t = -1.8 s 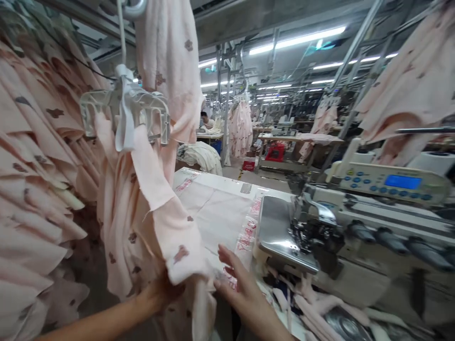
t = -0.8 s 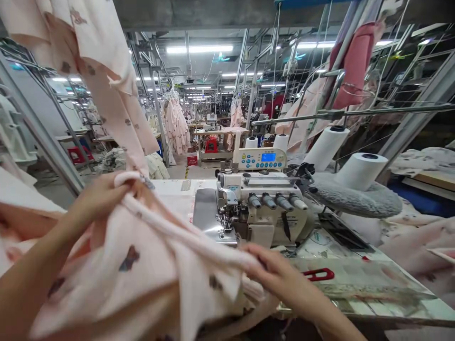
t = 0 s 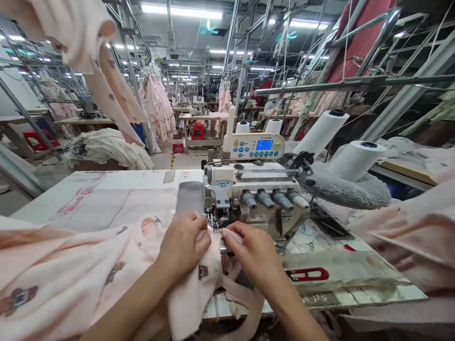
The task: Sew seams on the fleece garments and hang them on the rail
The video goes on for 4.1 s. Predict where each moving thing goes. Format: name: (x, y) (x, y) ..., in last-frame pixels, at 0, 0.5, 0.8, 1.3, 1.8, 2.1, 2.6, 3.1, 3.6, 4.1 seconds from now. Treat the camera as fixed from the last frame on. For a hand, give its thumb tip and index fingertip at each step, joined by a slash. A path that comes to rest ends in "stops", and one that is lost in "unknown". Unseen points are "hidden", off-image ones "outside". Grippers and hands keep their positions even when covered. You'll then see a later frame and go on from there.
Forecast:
pink fleece garment with bear print: (100, 270) (108, 262) (109, 262) (117, 255) (130, 252) (122, 258) (127, 257) (122, 260) (108, 280) (103, 280)
left hand: (204, 230)/(206, 237) (207, 227)/(206, 234) (207, 224)/(205, 235) (206, 228)/(206, 232) (207, 222)/(207, 226) (200, 247)/(220, 234) (200, 243)/(221, 235) (204, 252)/(223, 240) (217, 285)/(224, 283) (218, 298)/(229, 294)
right hand: (227, 229)/(225, 241) (230, 227)/(228, 233) (237, 250)/(233, 242) (225, 256)/(218, 272) (224, 249)/(219, 267) (224, 253)/(218, 266) (223, 252)/(217, 264) (222, 259)/(216, 263) (222, 289)/(216, 292) (243, 294)/(231, 277)

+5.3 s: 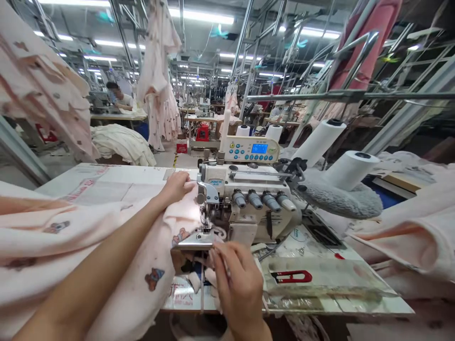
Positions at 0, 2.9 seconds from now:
right hand: (216, 249)/(210, 243) outside/(336, 332)

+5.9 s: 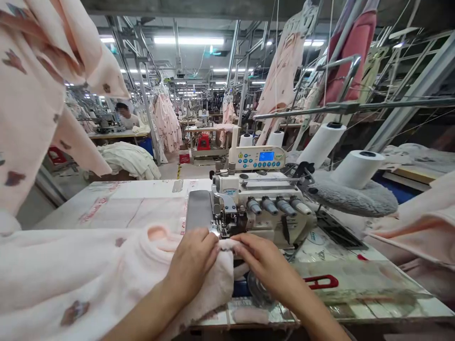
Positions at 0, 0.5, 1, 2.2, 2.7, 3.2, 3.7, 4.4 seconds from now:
pink fleece garment with bear print: (107, 279) (135, 267) (138, 263) (152, 256) (152, 255) (151, 254) (144, 252) (127, 279)
left hand: (216, 245)/(216, 250) (215, 233)/(215, 240) (214, 232)/(215, 240) (215, 227)/(214, 234) (216, 247)/(230, 240) (216, 247)/(229, 241) (217, 247)/(230, 240) (228, 294)/(237, 288)
right hand: (234, 243)/(228, 249) (236, 232)/(233, 244) (239, 234)/(236, 237) (241, 262)/(225, 239) (242, 262)/(228, 239) (242, 255)/(229, 240) (238, 252)/(230, 238) (239, 299)/(241, 263)

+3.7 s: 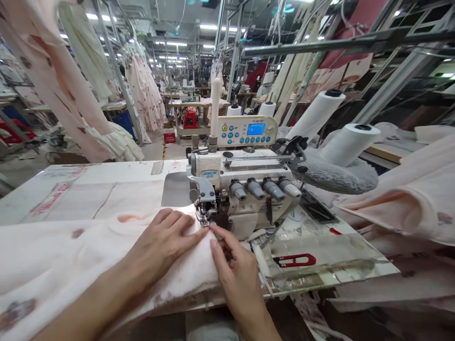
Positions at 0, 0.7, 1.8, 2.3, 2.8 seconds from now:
pink fleece garment with bear print: (89, 260) (52, 306) (78, 275) (65, 266) (21, 277)
left hand: (192, 240)/(207, 231) (200, 298)/(212, 289) (180, 213)/(180, 206) (180, 187)/(179, 187) (158, 181)/(153, 178)
right hand: (216, 243)/(209, 227) (215, 297)/(219, 255) (218, 285)/(210, 282) (216, 232)/(210, 232) (202, 279)/(192, 276)

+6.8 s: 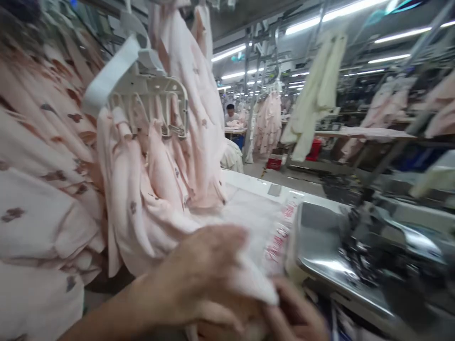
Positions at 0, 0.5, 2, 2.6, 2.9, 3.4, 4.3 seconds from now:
pink fleece garment with bear print: (160, 218) (213, 251) (255, 229) (259, 232) (262, 235) (275, 239) (270, 235)
left hand: (221, 267)/(223, 216) (249, 202)/(246, 208) (352, 260)/(357, 271) (356, 258)/(357, 267) (361, 261)/(357, 267) (360, 255)/(355, 261) (374, 312)/(396, 308)

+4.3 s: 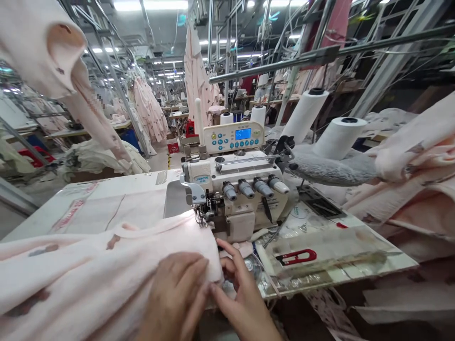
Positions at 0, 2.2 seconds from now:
pink fleece garment with bear print: (100, 275) (75, 277)
left hand: (196, 266)/(205, 250) (178, 217)/(194, 208)
right hand: (213, 279)/(215, 241) (217, 244)/(212, 244)

